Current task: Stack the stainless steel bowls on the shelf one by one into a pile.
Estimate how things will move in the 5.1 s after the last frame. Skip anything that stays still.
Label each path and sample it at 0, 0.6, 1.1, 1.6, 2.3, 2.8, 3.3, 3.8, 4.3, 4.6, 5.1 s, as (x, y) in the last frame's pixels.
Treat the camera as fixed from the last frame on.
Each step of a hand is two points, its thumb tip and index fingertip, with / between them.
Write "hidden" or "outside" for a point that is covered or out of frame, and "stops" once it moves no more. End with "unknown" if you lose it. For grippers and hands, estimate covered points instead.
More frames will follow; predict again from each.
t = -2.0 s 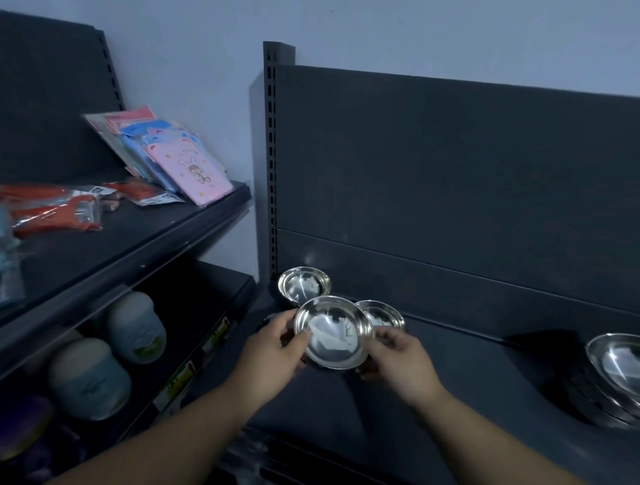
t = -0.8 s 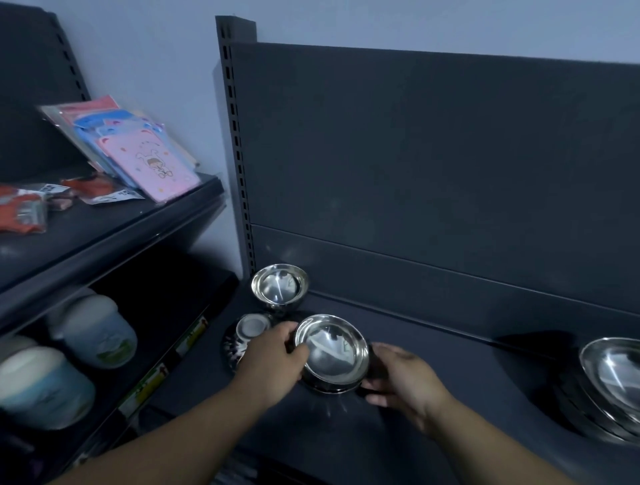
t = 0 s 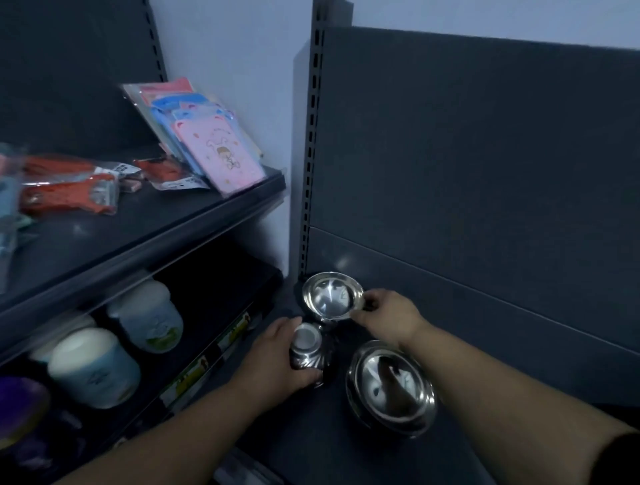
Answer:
stainless steel bowl: (392, 386) (392, 386) (392, 386) (392, 386) (392, 386) (392, 386) (392, 386) (392, 386) (389, 425) hidden hidden
stainless steel bowl: (332, 297) (336, 293) (422, 269) (464, 282) (454, 308) (412, 367) (384, 406) (387, 412) (387, 415) hidden hidden
stainless steel bowl: (311, 349) (293, 332) (367, 323) (438, 401) (393, 367) (362, 334) (412, 383) (424, 398) (435, 400) (449, 403) outside
left hand: (321, 373)/(299, 314) (313, 369)/(283, 301) (366, 334)/(330, 285) (383, 325)/(395, 340) (344, 320)/(344, 319) (303, 293)/(320, 310) (353, 337)/(347, 341) (368, 341)/(371, 339) (359, 354)/(364, 350) (398, 408)/(374, 354) outside/(401, 388)
right hand: (350, 311)/(358, 301) (363, 302)/(356, 306) (444, 292)/(438, 286) (465, 323)/(447, 317) (466, 348)/(450, 343) (454, 372)/(441, 386) (441, 366)/(432, 388) (443, 379)/(432, 372) (445, 392)/(427, 364) (417, 418)/(424, 359) outside/(454, 414)

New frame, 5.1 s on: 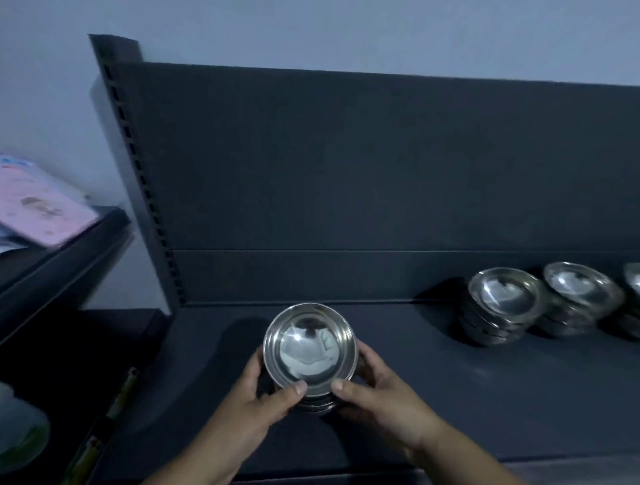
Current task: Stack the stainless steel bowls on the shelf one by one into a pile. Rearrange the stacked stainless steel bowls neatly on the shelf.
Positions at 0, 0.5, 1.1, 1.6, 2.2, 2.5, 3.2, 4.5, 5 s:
stainless steel bowl: (310, 349) (579, 466) hidden outside outside outside outside outside outside
left hand: (306, 395)/(288, 337) outside/(580, 451) unknown
right hand: (327, 392)/(335, 339) outside unknown

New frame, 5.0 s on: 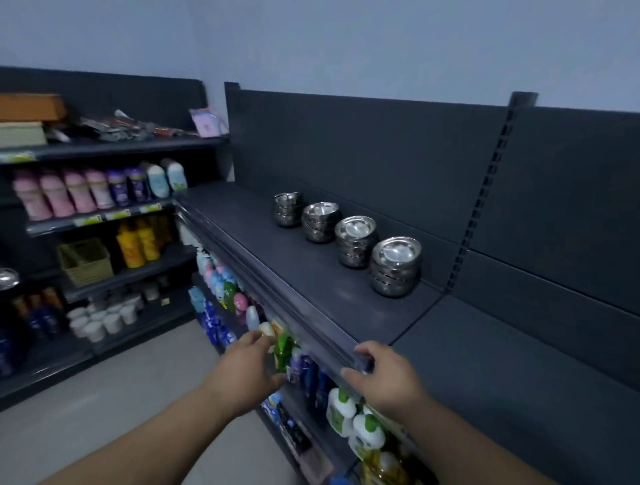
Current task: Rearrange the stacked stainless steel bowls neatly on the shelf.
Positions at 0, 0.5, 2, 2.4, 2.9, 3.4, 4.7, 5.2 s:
stack of stainless steel bowls: (396, 266) (396, 266) (395, 283) (484, 356) outside outside outside outside
left hand: (289, 374)/(276, 335) (315, 277)/(305, 259) (368, 247)/(375, 261) (448, 294)/(455, 314) outside outside outside (350, 390)/(337, 344)
right hand: (342, 367)/(353, 346) (360, 290)/(380, 290) (384, 285)/(391, 281) (474, 362)/(486, 360) outside outside outside (400, 420)/(423, 395)

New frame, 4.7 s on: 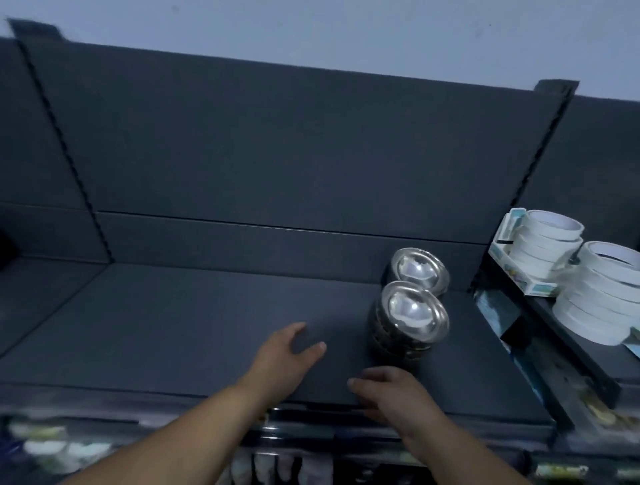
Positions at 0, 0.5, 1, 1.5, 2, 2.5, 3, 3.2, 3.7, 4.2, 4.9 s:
stack of stainless steel bowls: outside outside outside outside outside outside outside outside outside (286, 327) (304, 271)
left hand: (324, 340)/(306, 321) outside outside outside outside outside outside outside outside (258, 324)/(266, 314) (293, 275)/(293, 270)
right hand: (343, 387)/(356, 379) outside outside outside outside outside outside outside outside (259, 331)/(304, 320) (299, 279)/(326, 268)

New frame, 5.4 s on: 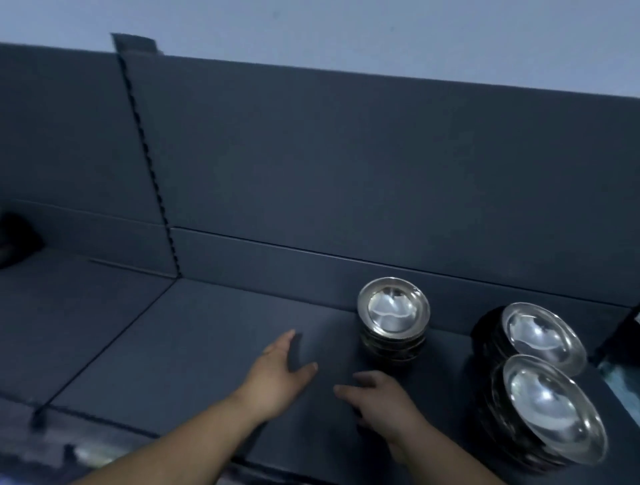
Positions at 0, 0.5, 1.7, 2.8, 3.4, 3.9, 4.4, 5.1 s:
stack of stainless steel bowls: outside outside outside outside outside outside (180, 481) (302, 308)
left hand: (317, 361)/(293, 326) outside outside outside outside outside (122, 457)/(192, 402) (279, 309)/(281, 290)
right hand: (329, 392)/(347, 376) outside outside outside outside outside outside (298, 313)/(309, 304)

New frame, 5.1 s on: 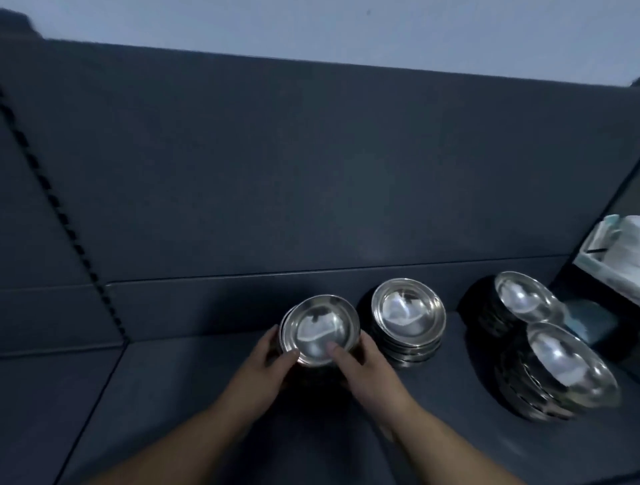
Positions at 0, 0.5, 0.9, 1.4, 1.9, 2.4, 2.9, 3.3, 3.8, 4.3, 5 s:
left hand: (304, 349)/(288, 323) (284, 370)/(259, 347) outside unknown
right hand: (326, 347)/(331, 331) (307, 398)/(334, 360) outside/(179, 481) unknown

